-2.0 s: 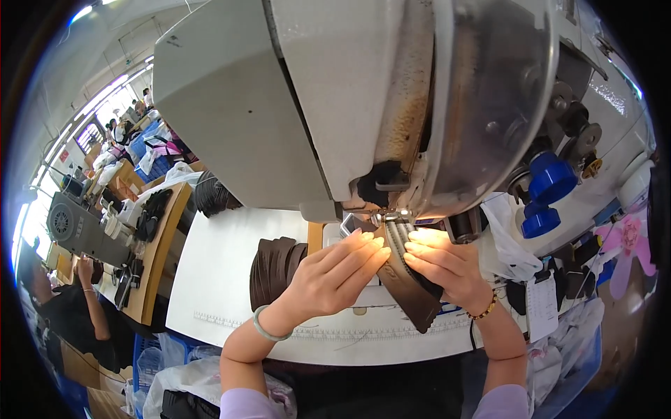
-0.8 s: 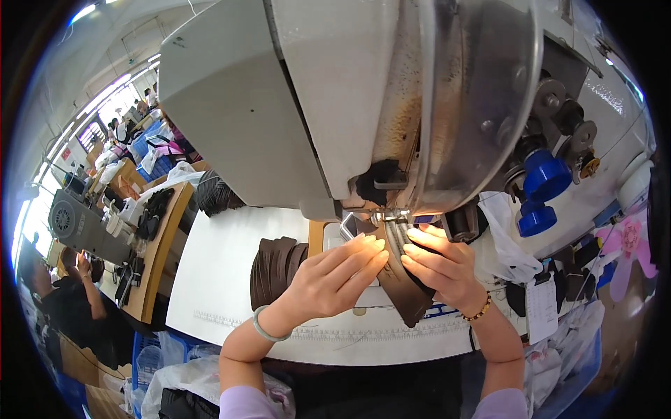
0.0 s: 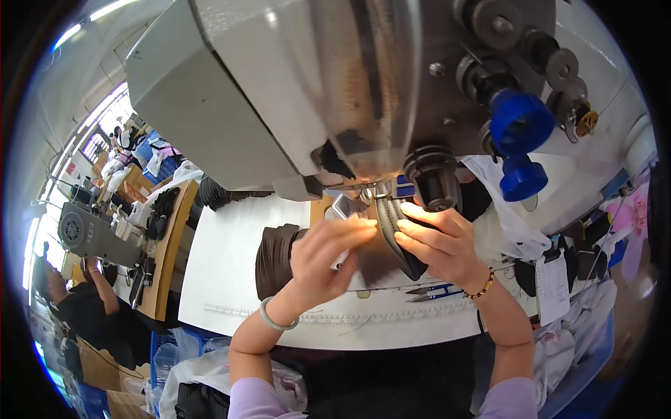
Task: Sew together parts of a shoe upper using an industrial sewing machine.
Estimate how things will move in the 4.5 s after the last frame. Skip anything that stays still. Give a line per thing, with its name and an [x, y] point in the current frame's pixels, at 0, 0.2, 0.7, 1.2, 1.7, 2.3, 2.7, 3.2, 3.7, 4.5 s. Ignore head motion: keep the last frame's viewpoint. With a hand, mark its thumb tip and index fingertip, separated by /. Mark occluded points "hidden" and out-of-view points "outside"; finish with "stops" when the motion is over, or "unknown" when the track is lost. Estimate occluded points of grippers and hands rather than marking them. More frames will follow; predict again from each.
black ribbed shoe upper with brown trim: [390, 243] [393, 244] [393, 243] [396, 237] [397, 242] [395, 230] [388, 229] [392, 231] [387, 228] [384, 224]
left hand: [353, 245]/[366, 225] [364, 252]/[378, 235] [364, 258]/[378, 236] [367, 251]/[380, 236] [372, 260]/[383, 244] [358, 254]/[380, 235] [358, 254]/[377, 232] [357, 258]/[378, 235] [359, 245]/[377, 226] [355, 249]/[372, 225]
right hand: [407, 246]/[400, 239] [407, 248]/[399, 240] [405, 244]/[397, 237] [408, 240]/[397, 233] [414, 248]/[399, 240] [412, 243]/[398, 233] [414, 241]/[394, 232] [408, 243]/[396, 236] [409, 233]/[391, 226] [404, 241]/[391, 229]

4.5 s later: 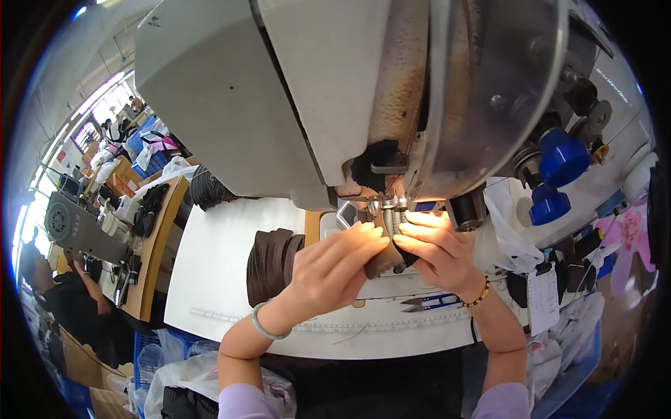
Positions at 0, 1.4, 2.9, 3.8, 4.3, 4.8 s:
black ribbed shoe upper with brown trim: [390, 235] [396, 227] [418, 223] [439, 217] [434, 213] [452, 242]
left hand: [358, 259]/[379, 236] [381, 255]/[385, 244] [370, 239]/[381, 228] [366, 241]/[375, 226] [367, 232]/[374, 220] [354, 238]/[346, 217]
right hand: [407, 252]/[397, 240] [405, 245]/[399, 237] [413, 232]/[435, 213] [420, 220]/[435, 193] [420, 222]/[434, 198] [462, 228]/[458, 207]

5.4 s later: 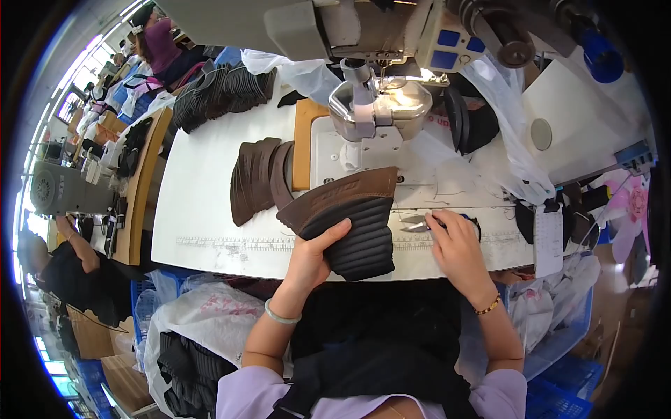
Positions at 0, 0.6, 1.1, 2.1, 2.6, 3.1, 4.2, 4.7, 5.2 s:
black ribbed shoe upper with brown trim: [346, 222] [347, 225] [351, 230] [332, 213] [347, 218] [242, 232] hidden hidden hidden
blue thread snips: [432, 223] [423, 218] [423, 214] [403, 218] [448, 215] [470, 223] stops
curved brown leather strip: [280, 176] [280, 176] [280, 176] [280, 176] [280, 176] [280, 176] [280, 176] [280, 176] [289, 187]
left hand: [346, 222]/[347, 204] [340, 221]/[358, 208] [343, 227]/[363, 212] [324, 224]/[344, 228] [340, 220]/[336, 201] [228, 223]/[228, 218] [248, 159]/[233, 150] [282, 164]/[251, 136] [293, 181]/[277, 167]
right hand: [438, 234]/[435, 215] [407, 228]/[413, 198] [405, 223]/[414, 196] [389, 228]/[402, 205] [442, 221]/[450, 206] [415, 224]/[411, 211] [467, 196]/[465, 175] [455, 122]/[469, 103] [478, 204]/[466, 158]

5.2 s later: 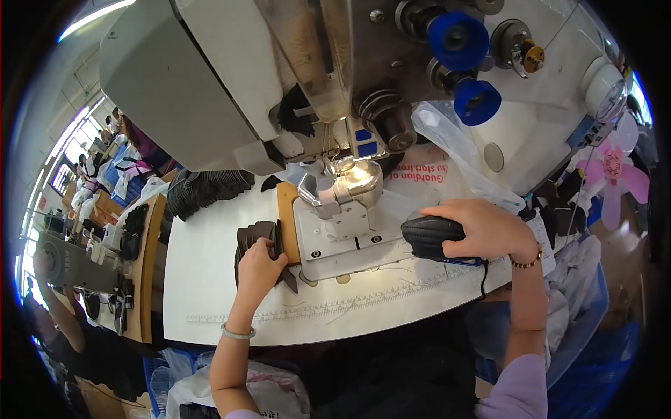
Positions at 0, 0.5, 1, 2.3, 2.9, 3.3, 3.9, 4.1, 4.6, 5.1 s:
curved brown leather strip: [283, 262] [291, 272] [293, 262] [328, 223] [352, 242] [361, 240] [361, 238] [358, 235] [363, 232] [364, 234]
black ribbed fabric panel: [432, 237] [412, 165] [421, 180] [459, 189] [385, 222] [387, 221] [390, 218] [387, 217] [394, 215] [390, 213]
left hand: [286, 256]/[270, 245] [283, 246]/[277, 248] [287, 238]/[279, 236] [314, 228]/[322, 188] [331, 231]/[344, 211] [333, 235]/[345, 202] [327, 226]/[343, 193] stops
right hand: [447, 240]/[429, 203] [414, 196]/[419, 142] [433, 187]/[440, 174] [447, 186]/[455, 141] [387, 219]/[368, 198] [387, 220]/[367, 200] [380, 217]/[370, 190] [379, 214]/[366, 191] [384, 219]/[380, 208] [384, 221]/[376, 201]

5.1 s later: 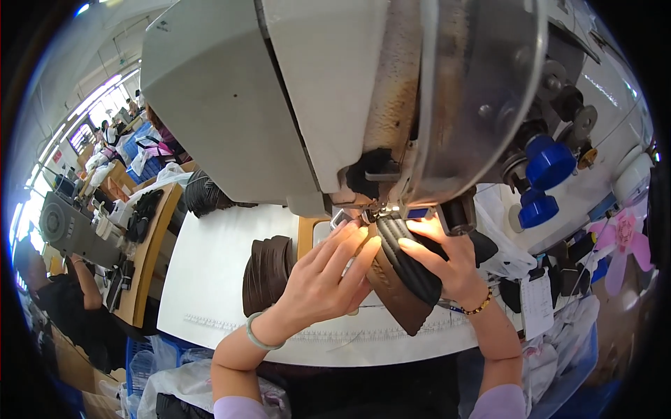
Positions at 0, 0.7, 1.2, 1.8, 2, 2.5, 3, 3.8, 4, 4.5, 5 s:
curved brown leather strip: [388, 283] [388, 282] [393, 280] [383, 276] [389, 277] [391, 276] [386, 272] [373, 249] [368, 245] [378, 261] [373, 244]
black ribbed fabric panel: [413, 262] [409, 261] [410, 259] [402, 254] [402, 252] [402, 250] [399, 243] [396, 248] [392, 248] [397, 247] [400, 237]
left hand: [354, 262]/[371, 236] [353, 274]/[370, 250] [354, 271]/[372, 247] [351, 267]/[371, 245] [360, 278]/[375, 255] [361, 284]/[376, 260] [356, 270]/[374, 246] [357, 255]/[370, 237] [352, 262]/[369, 240] [351, 276]/[376, 255] [359, 263]/[376, 241]
right hand: [405, 267]/[402, 249] [404, 271]/[401, 264] [404, 270]/[399, 260] [400, 269]/[397, 260] [402, 273]/[396, 261] [402, 274]/[397, 262] [404, 264]/[391, 250] [399, 259]/[392, 250] [399, 257]/[391, 250] [400, 260]/[392, 251] [397, 253]/[393, 246]

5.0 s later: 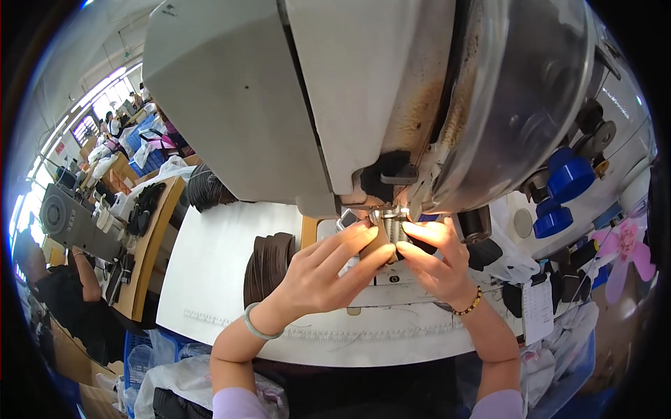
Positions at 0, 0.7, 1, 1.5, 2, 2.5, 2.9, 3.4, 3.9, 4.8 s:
curved brown leather strip: [377, 243] [374, 232] [379, 238] [379, 230] [375, 225] [368, 222] [405, 229] [453, 238] [496, 245] [229, 246]
black ribbed fabric panel: [405, 237] [407, 233] [415, 239] [417, 234] [421, 230] [430, 224] [441, 226] [436, 222] [452, 282] [221, 273]
black ribbed fabric panel: [484, 253] [484, 253] [484, 253] [484, 253] [484, 253] [484, 253] [484, 253] [484, 253] [487, 247] [491, 239]
left hand: [364, 262]/[381, 240] [373, 258]/[379, 252] [373, 263]/[381, 257] [367, 251]/[378, 247] [369, 242]/[376, 234] [370, 241]/[368, 232] [362, 237]/[363, 228] [360, 233]/[360, 225] [353, 292]/[346, 259] [221, 254]/[213, 267]
right hand: [401, 252]/[398, 245] [400, 255]/[413, 232] [405, 261]/[421, 229] [403, 254]/[417, 231] [401, 249]/[416, 224] [413, 229]/[424, 203] [408, 226]/[417, 208] [405, 228]/[420, 199] [432, 298]/[444, 273] [503, 261]/[505, 255]

